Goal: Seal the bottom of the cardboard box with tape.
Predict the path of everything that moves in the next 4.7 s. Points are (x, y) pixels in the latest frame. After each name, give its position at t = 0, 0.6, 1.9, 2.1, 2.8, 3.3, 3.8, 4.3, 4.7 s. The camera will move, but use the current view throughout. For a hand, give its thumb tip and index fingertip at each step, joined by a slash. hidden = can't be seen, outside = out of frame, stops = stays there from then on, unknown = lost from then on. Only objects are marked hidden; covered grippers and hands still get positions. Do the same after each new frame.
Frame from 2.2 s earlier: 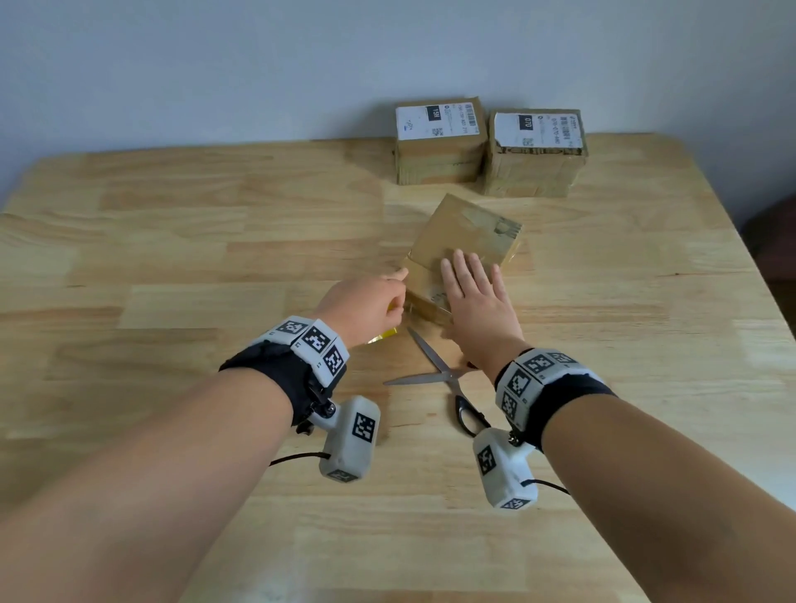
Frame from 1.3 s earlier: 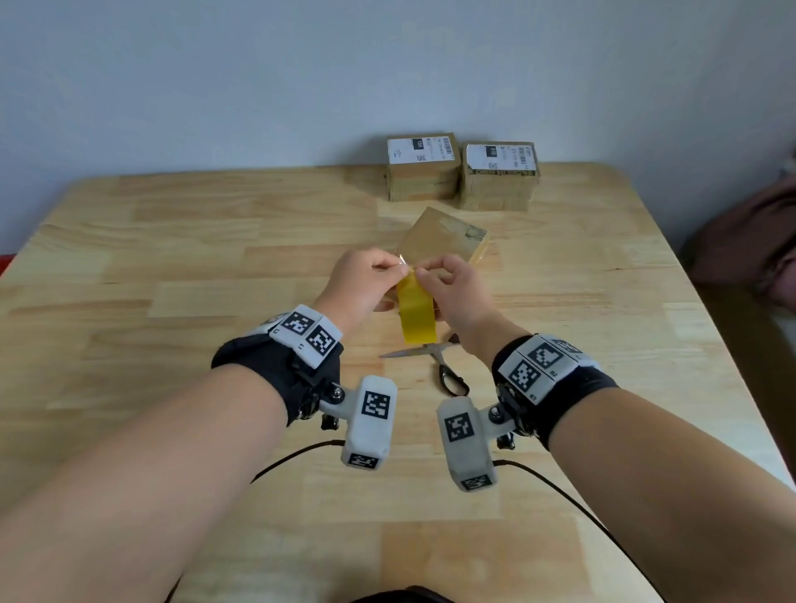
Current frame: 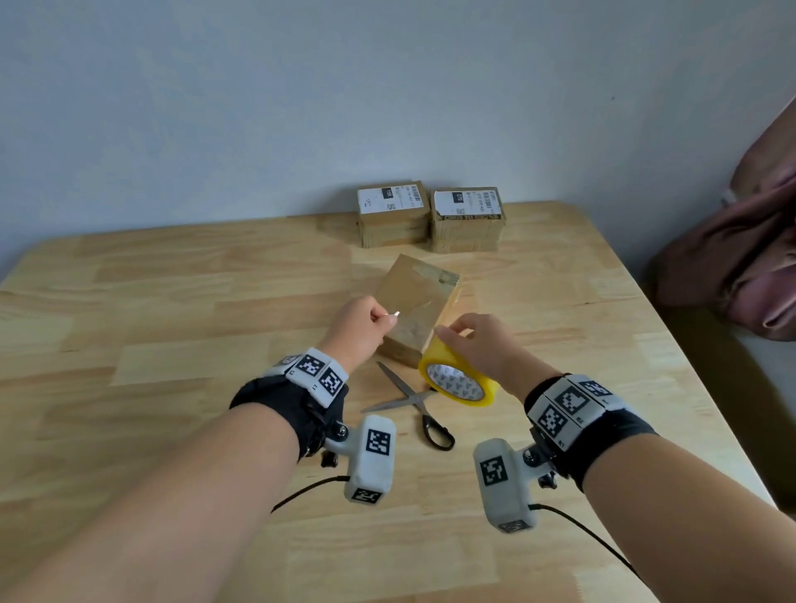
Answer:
brown cardboard box: (415, 305) (415, 305) (396, 284) (391, 276) (398, 273) (410, 276) (410, 276) (438, 296) (443, 300)
yellow tape roll: (456, 375) (456, 365) (438, 350) (431, 344) (443, 349) (435, 340) (388, 350) (366, 334) (355, 335)
left hand: (395, 314)/(390, 323) (386, 312)/(370, 329) (405, 323)/(393, 301) (403, 309)/(388, 289) (408, 316)/(390, 285) (402, 304)/(400, 280) (397, 307)/(384, 326) (378, 303)/(371, 315) (367, 303)/(364, 318)
right hand: (435, 326)/(448, 338) (425, 324)/(460, 334) (434, 319)/(450, 333) (420, 311)/(441, 326) (434, 316)/(453, 324) (428, 313)/(449, 318) (410, 313)/(406, 329) (414, 312)/(416, 305) (387, 299)/(384, 275)

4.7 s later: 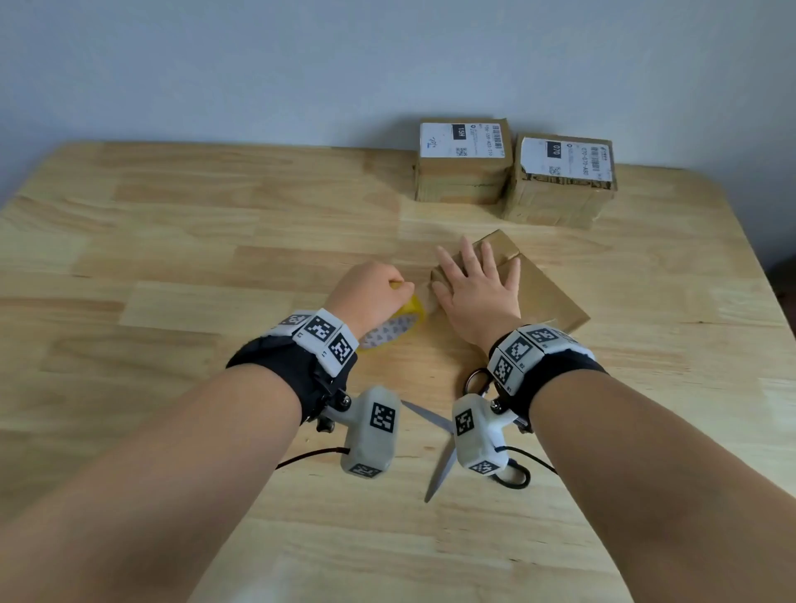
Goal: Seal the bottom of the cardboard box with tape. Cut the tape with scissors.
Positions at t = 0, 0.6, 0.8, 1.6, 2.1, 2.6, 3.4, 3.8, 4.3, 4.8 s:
brown cardboard box: (510, 292) (512, 298) (515, 317) (494, 333) stops
yellow tape roll: (391, 321) (387, 320) (394, 307) (394, 355) (393, 358) (386, 362) (395, 354) stops
black-handled scissors: (458, 431) (458, 431) (458, 431) (469, 449) (514, 419) (471, 365) (473, 360) (471, 362) (466, 360) (457, 355)
left hand: (412, 283)/(404, 301) (409, 284)/(395, 304) (415, 325)/(398, 273) (409, 360)/(397, 315) (411, 362)/(400, 315) (413, 311)/(400, 322) (413, 326)/(399, 330) (415, 330)/(399, 334) (411, 325)/(397, 330) (409, 324)/(394, 329)
right hand: (437, 279)/(438, 246) (444, 272)/(450, 239) (460, 294)/(461, 258) (501, 450)/(479, 420) (481, 420)/(528, 447) (443, 367)/(471, 393) (456, 367)/(498, 389) (454, 371)/(491, 391) (445, 368)/(490, 387) (438, 364)/(468, 384)

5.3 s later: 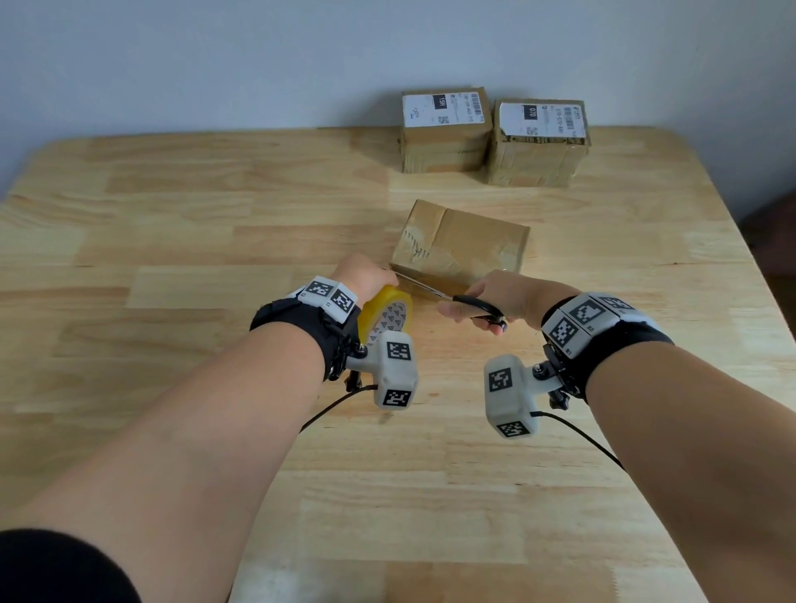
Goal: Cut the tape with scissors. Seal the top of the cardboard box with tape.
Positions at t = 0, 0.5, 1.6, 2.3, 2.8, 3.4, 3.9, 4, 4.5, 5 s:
brown cardboard box: (460, 250) (460, 250) (460, 250) (450, 146) (472, 227) (477, 236) stops
yellow tape roll: (386, 315) (365, 308) (396, 300) (385, 271) (387, 290) (368, 267) (366, 264) (367, 265) (358, 271) (366, 288)
black-handled scissors: (450, 297) (479, 302) (456, 323) stops
left hand: (401, 281)/(387, 290) (387, 279)/(381, 289) (411, 283)/(403, 290) (402, 263)/(398, 268) (405, 284)/(395, 285) (394, 269)/(381, 273) (394, 262)/(384, 269) (396, 263)/(386, 269) (386, 262)/(382, 268) (387, 258)/(387, 260)
right hand: (433, 304)/(456, 326) (461, 314)/(499, 330) (469, 335)/(471, 310) (450, 191)/(493, 120) (521, 238)/(553, 223) (418, 261)/(416, 208) (419, 257)/(420, 209) (417, 257)/(420, 208) (431, 270)/(426, 225) (418, 239)/(423, 210)

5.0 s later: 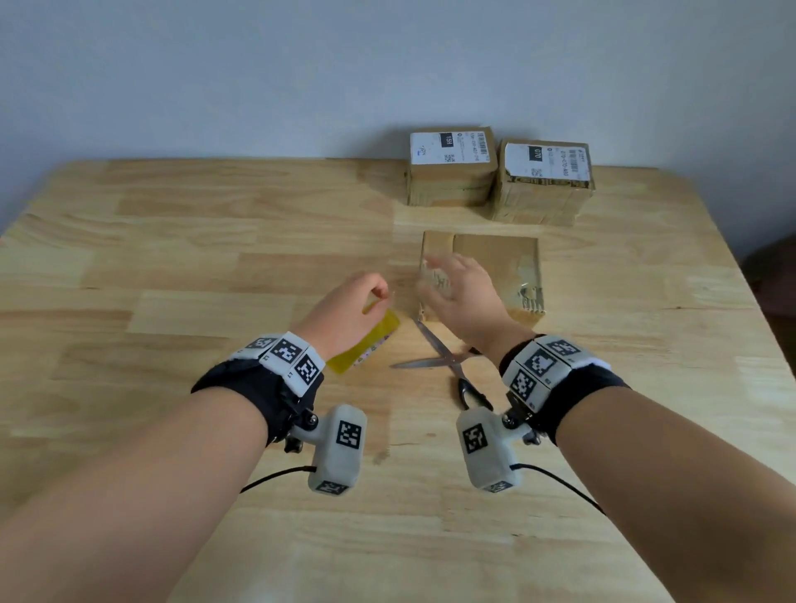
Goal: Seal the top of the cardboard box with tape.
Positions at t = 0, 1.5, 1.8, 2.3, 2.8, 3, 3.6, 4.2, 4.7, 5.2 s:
brown cardboard box: (481, 276) (481, 276) (481, 276) (481, 276) (469, 270) (455, 278) (428, 277) (417, 293) (414, 285) (418, 285)
yellow tape roll: (364, 341) (379, 352) (340, 347) (346, 350) (346, 350) (346, 350) (346, 350) (346, 350) (342, 367) (326, 384)
left hand: (388, 298)/(388, 299) (397, 317)/(405, 287) (369, 338)/(372, 317) (417, 306)/(388, 300) (426, 292)/(408, 271) (435, 256)/(396, 250) (404, 276)/(380, 282) (389, 283)/(379, 240) (380, 340)/(351, 342) (344, 336)/(329, 351)
right hand: (420, 280)/(426, 249) (421, 312)/(429, 315) (445, 337)/(448, 348) (526, 283)/(546, 267) (506, 303)/(528, 272) (499, 264)/(520, 255) (437, 282)/(484, 258) (447, 318)/(441, 258) (487, 302)/(454, 236) (482, 295)/(475, 261)

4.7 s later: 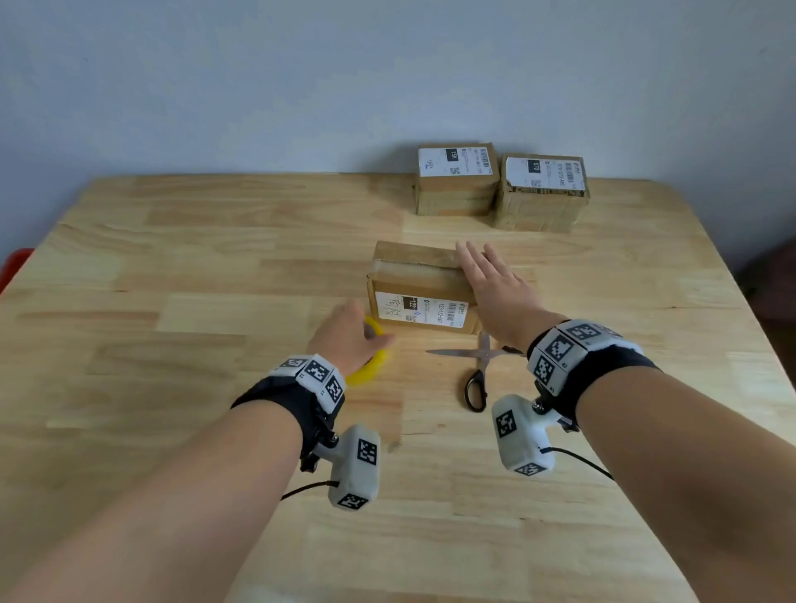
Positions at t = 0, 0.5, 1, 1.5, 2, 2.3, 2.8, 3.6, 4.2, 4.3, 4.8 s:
brown cardboard box: (423, 287) (427, 286) (427, 295) (427, 295) (427, 295) (427, 295) (427, 295) (440, 298) (440, 293) (440, 294) (446, 297)
yellow tape roll: (362, 351) (353, 356) (537, 329) (540, 297) (475, 254) (430, 232) (419, 234) (427, 211) (527, 264) (526, 269) (511, 274)
left hand: (393, 334)/(366, 336) (362, 326)/(349, 338) (472, 257)/(431, 264) (444, 226)/(442, 234) (355, 240)/(355, 254) (351, 257)/(353, 255) (360, 277)/(370, 285) (398, 230)/(398, 260) (404, 234)/(394, 260) (404, 234)/(394, 260) (462, 264)/(428, 245)
right hand: (491, 298)/(461, 237) (488, 287)/(481, 258) (499, 272)/(488, 290) (506, 228)/(518, 266) (444, 211)/(481, 240) (417, 217)/(449, 227) (413, 221)/(436, 227) (411, 203)/(450, 220) (469, 250)/(531, 279) (467, 256)/(528, 284) (468, 264)/(521, 294)

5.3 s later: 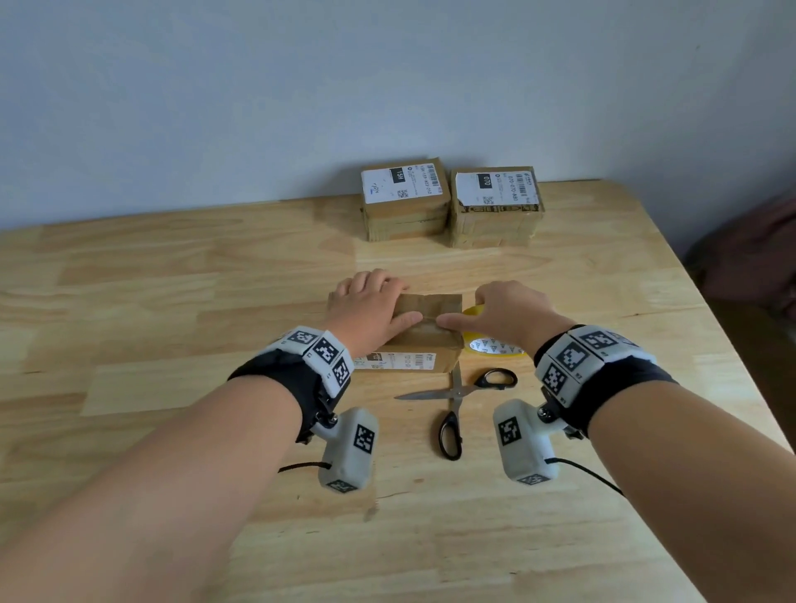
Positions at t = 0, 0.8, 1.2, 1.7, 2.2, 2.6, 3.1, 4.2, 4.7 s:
brown cardboard box: (405, 332) (366, 351) (337, 362) (362, 365) (362, 362) (361, 362) (350, 365) (370, 396) (385, 390)
yellow tape roll: (493, 336) (384, 303) (342, 316) (384, 327) (451, 323) (457, 362) (448, 359) (366, 347) (426, 359)
left hand: (422, 311)/(408, 280) (371, 361)/(347, 289) (322, 374)/(305, 316) (348, 379)/(321, 314) (370, 382)/(326, 309) (370, 381)/(330, 310) (423, 384)/(388, 287) (326, 400)/(325, 364) (322, 400)/(316, 344)
right hand: (436, 318)/(484, 317) (338, 254)/(389, 265) (283, 263)/(335, 280) (338, 288)/(377, 296) (367, 286)/(439, 289) (388, 315)/(455, 332) (388, 318)/(445, 336) (298, 322)/(338, 316) (364, 321)/(390, 310)

